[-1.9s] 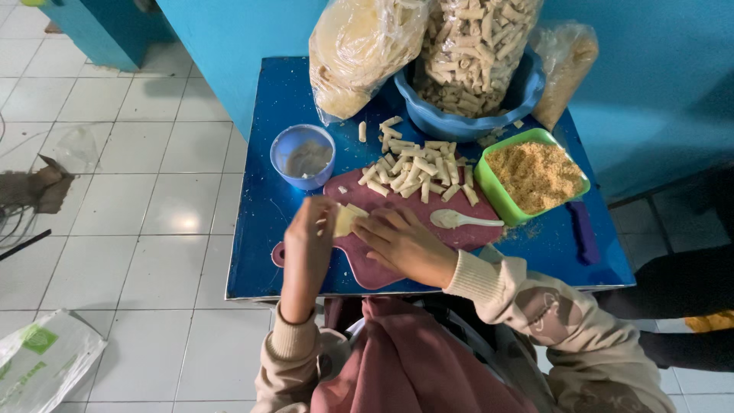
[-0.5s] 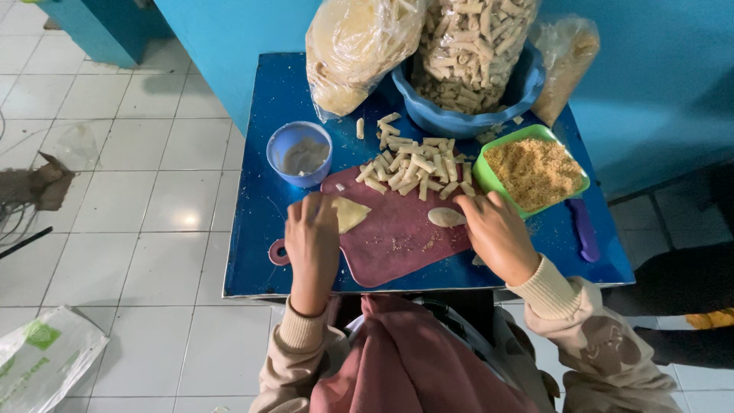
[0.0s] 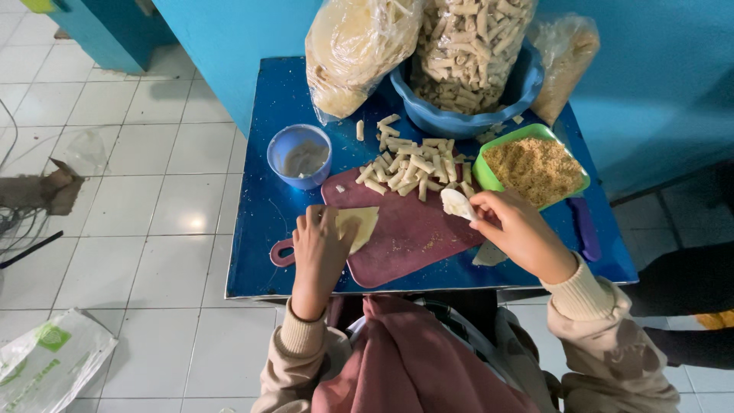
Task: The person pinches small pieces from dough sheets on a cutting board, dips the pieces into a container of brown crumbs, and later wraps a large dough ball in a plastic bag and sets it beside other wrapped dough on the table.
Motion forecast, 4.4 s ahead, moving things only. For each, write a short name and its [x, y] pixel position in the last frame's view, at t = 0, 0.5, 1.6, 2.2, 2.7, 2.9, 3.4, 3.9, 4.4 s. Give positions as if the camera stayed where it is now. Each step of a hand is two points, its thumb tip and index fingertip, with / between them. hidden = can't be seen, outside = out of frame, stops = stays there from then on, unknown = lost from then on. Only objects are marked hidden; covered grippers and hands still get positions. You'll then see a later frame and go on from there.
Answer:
white plastic spoon: [466, 209] [468, 213] [511, 208] [512, 207] [468, 216] [462, 220] [454, 227] [459, 218] [425, 216]
stack of triangular dough sheets: [357, 226] [358, 229] hidden hidden [344, 229] [347, 227] [343, 231] stops
left hand: [353, 226]/[338, 215] [363, 231]/[355, 215] [399, 206]/[387, 208] [450, 228]/[458, 217] [337, 222]/[340, 199] [343, 225]/[344, 213] [359, 208]/[349, 209] [422, 229]/[412, 228] [406, 269]/[413, 248]
right hand: [472, 227]/[474, 207] [472, 232]/[473, 209] [505, 228]/[514, 205] [505, 227]/[511, 206] [471, 234]/[470, 219] [466, 236]/[467, 220] [460, 239]/[453, 232] [469, 232]/[461, 219] [437, 234]/[416, 219]

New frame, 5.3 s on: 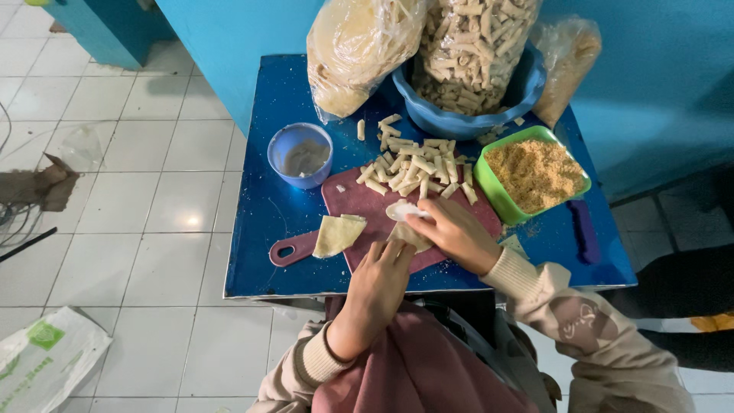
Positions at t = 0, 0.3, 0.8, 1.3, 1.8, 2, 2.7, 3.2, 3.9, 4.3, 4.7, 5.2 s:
white plastic spoon: [413, 212] [441, 203] [458, 214] stops
left hand: [405, 269]/[414, 248] [404, 270]/[414, 249] [396, 256]/[398, 243] [390, 248]/[380, 244] [397, 253]/[382, 237] [401, 256]/[382, 227] [399, 252]/[381, 225] [396, 245]/[393, 233] [404, 249]/[398, 237] [398, 260]/[399, 244] [399, 243]/[393, 241] [400, 240]/[395, 231]
right hand: [424, 230]/[407, 214] [457, 224]/[444, 213] [499, 209]/[493, 203] [512, 197]/[510, 188] [476, 202]/[477, 194] [414, 237]/[412, 227] [406, 245]/[410, 231] [424, 243]/[430, 235] [418, 244]/[415, 236] [416, 257]/[409, 244] [411, 254]/[414, 239] [419, 245]/[416, 232]

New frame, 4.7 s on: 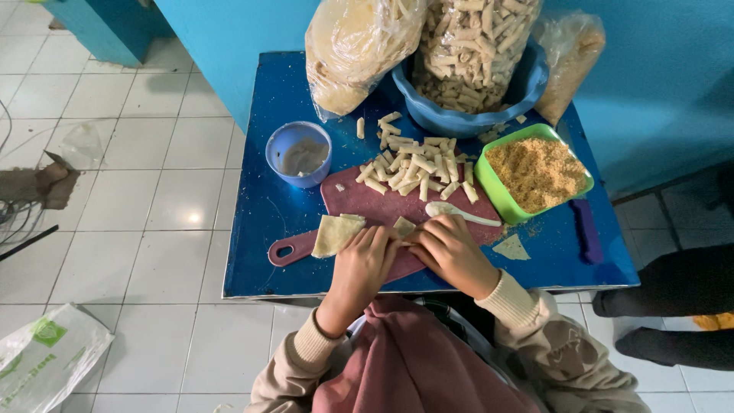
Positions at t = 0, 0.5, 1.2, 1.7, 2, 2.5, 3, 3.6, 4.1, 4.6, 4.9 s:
stack of triangular dough sheets: [336, 234] [336, 234] [336, 234] [336, 234] [336, 234] [336, 234] [351, 228] [352, 227] [353, 222] [351, 227] [338, 233]
triangular dough wrapper: [404, 231] [405, 230] [405, 225] [405, 225] [405, 220] [402, 219] [399, 218] [402, 210] hidden hidden hidden
triangular dough wrapper: hidden hidden hidden hidden hidden hidden hidden hidden hidden [352, 220] [296, 216]
left hand: [399, 241]/[393, 240] [400, 239]/[395, 230] [401, 241]/[402, 234] [396, 248]/[399, 226] [394, 244]/[398, 221] [384, 232]/[383, 206] [352, 226]/[349, 213] [354, 229]/[346, 225] [356, 227]/[349, 230] [345, 220]/[342, 219] [281, 214]/[279, 212]
right hand: [411, 252]/[414, 238] [419, 244]/[416, 231] [423, 243]/[418, 229] [419, 247]/[412, 229] [417, 239]/[409, 218] [410, 231]/[402, 209] [407, 227]/[401, 212] [403, 214]/[411, 202] [393, 223]/[381, 214] [378, 240]/[353, 226] [377, 245]/[355, 231]

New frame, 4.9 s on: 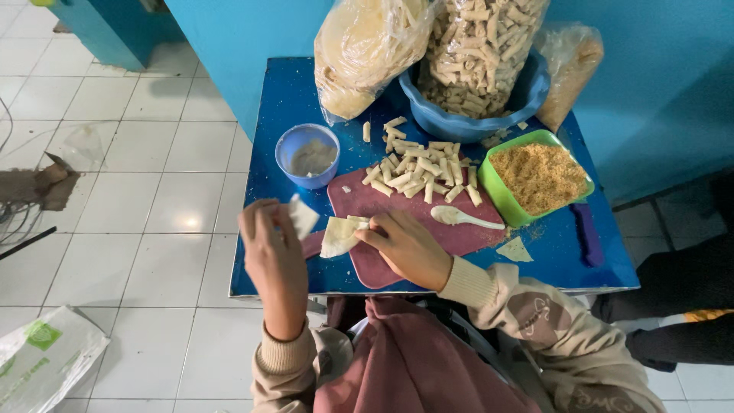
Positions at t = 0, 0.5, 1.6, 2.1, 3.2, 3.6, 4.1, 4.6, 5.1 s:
white plastic spoon: [461, 218] [455, 216] [436, 211] [454, 219] stops
triangular dough wrapper: [302, 217] [412, 224] [418, 242] [418, 243] [417, 243] [406, 238] [409, 238] stops
left hand: [286, 215]/[285, 213] [408, 231]/[404, 228] [401, 250]/[391, 245] [400, 247]/[393, 239] [399, 246]/[391, 242] [406, 256]/[391, 240] [409, 251]/[390, 240] [412, 249]/[400, 236] [411, 251]/[410, 243]
right hand: [379, 247]/[358, 234] [471, 228]/[463, 200] [447, 230]/[432, 213] [480, 238]/[473, 228] [497, 191]/[502, 192] [413, 253]/[410, 239] [420, 245]/[424, 236] [435, 249]/[441, 240] [424, 251]/[429, 232]

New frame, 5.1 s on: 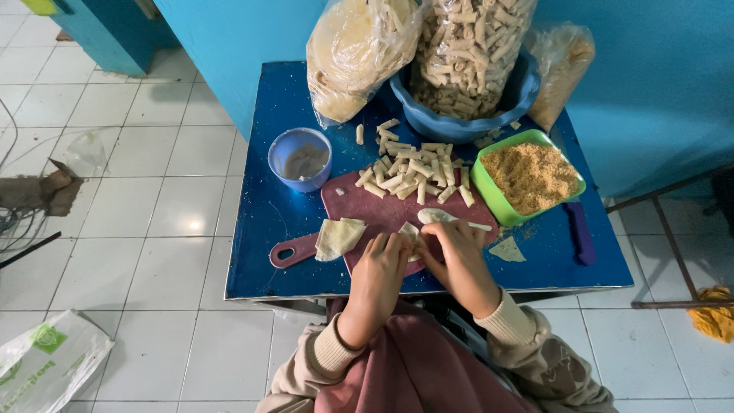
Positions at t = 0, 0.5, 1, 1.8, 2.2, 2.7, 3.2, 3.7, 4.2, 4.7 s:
left hand: [407, 252]/[406, 244] [406, 250]/[402, 240] [405, 250]/[401, 243] [408, 252]/[405, 239] [405, 252]/[403, 245] [400, 265]/[404, 250] [398, 263]/[399, 252] [408, 254]/[403, 243] [406, 242]/[400, 236] [404, 249]/[405, 234]
right hand: [421, 251]/[424, 232] [423, 251]/[427, 228] [430, 255]/[428, 233] [423, 251]/[421, 229] [418, 254]/[416, 242] [421, 261]/[416, 249] [416, 261]/[414, 247] [420, 251]/[417, 243] stops

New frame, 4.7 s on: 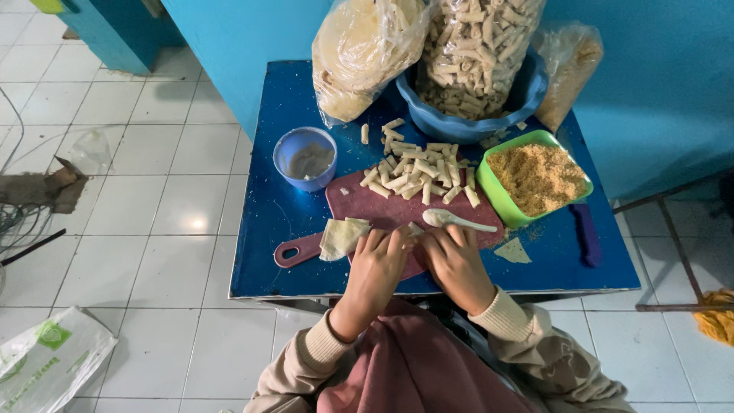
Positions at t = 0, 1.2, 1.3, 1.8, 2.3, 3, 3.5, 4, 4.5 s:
stack of triangular dough sheets: [341, 237] [341, 237] [341, 237] [341, 237] [341, 237] [328, 239] [361, 234] stops
triangular dough wrapper: [414, 233] hidden hidden [404, 225] [440, 150] [438, 149] hidden hidden hidden
left hand: [408, 249]/[408, 235] [398, 249]/[401, 221] [396, 245]/[401, 216] [385, 241]/[391, 211] [390, 240]/[394, 210] [378, 229]/[377, 218] [363, 229]/[357, 214] [350, 227]/[347, 225] [351, 226]/[358, 212]
right hand: [425, 254]/[424, 238] [423, 241]/[416, 225] [426, 249]/[414, 224] [420, 237]/[408, 213] [445, 158]/[453, 154] [444, 172]/[438, 160] [476, 234]/[466, 208] [458, 228]/[452, 205] [428, 238]/[426, 218]

